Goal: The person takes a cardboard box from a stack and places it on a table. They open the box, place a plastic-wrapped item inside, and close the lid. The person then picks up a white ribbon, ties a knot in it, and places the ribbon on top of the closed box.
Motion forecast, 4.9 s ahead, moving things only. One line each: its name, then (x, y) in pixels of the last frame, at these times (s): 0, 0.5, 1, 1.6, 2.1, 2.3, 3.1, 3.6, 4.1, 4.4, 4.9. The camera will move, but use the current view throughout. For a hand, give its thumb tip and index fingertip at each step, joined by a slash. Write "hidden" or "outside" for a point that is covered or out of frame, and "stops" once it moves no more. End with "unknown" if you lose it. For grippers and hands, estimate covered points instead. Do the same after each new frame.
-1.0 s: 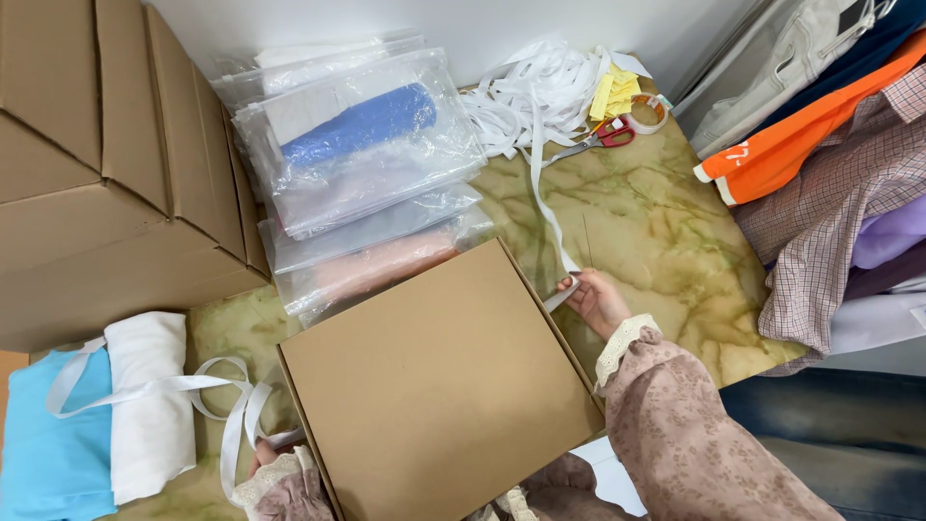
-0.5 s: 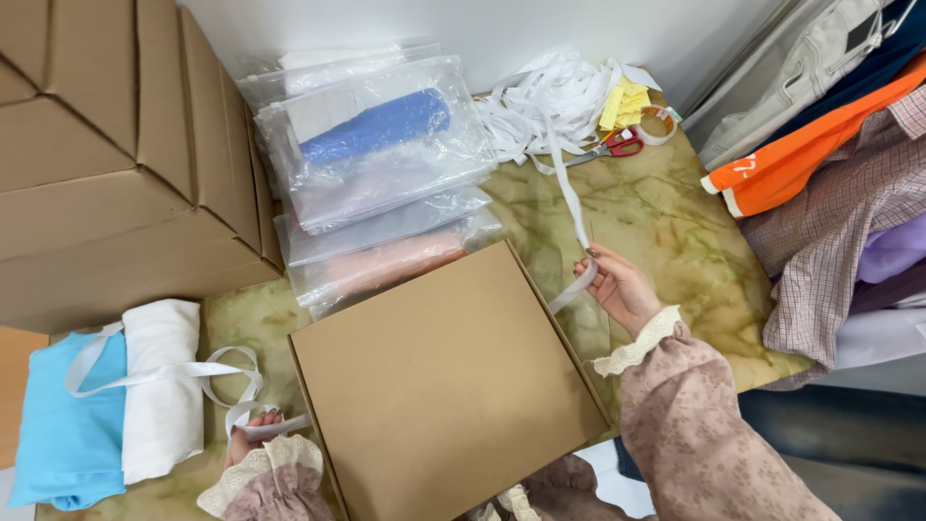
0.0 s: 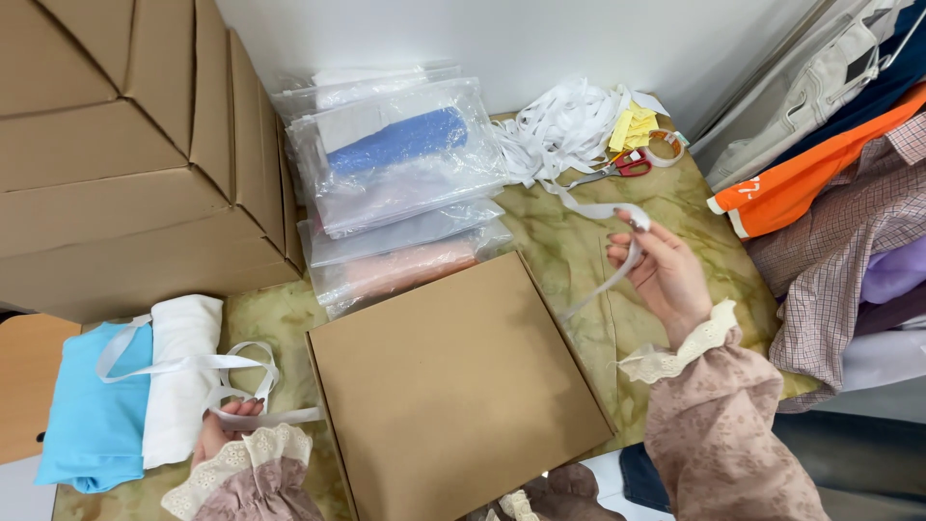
long white ribbon: (615, 275) (671, 246) (605, 248) (57, 478) outside outside (381, 383) (365, 325) (407, 321) (418, 322) (373, 336)
left hand: (222, 414)/(238, 404) (194, 402)/(210, 393) (87, 372)/(126, 360) outside outside outside (289, 212)/(315, 176) (335, 222)/(389, 210) (345, 298)/(370, 273) (347, 324)/(351, 332) (137, 400)/(134, 415)
right hand: (635, 232)/(620, 213) (760, 150)/(734, 130) (655, 130)/(603, 119) (321, 230)/(275, 213) (217, 278)/(182, 229) (217, 303)/(169, 254) (245, 392)/(230, 331) (319, 283)/(292, 329) (351, 281)/(328, 352) (378, 269)/(377, 343) (419, 260)/(450, 303)

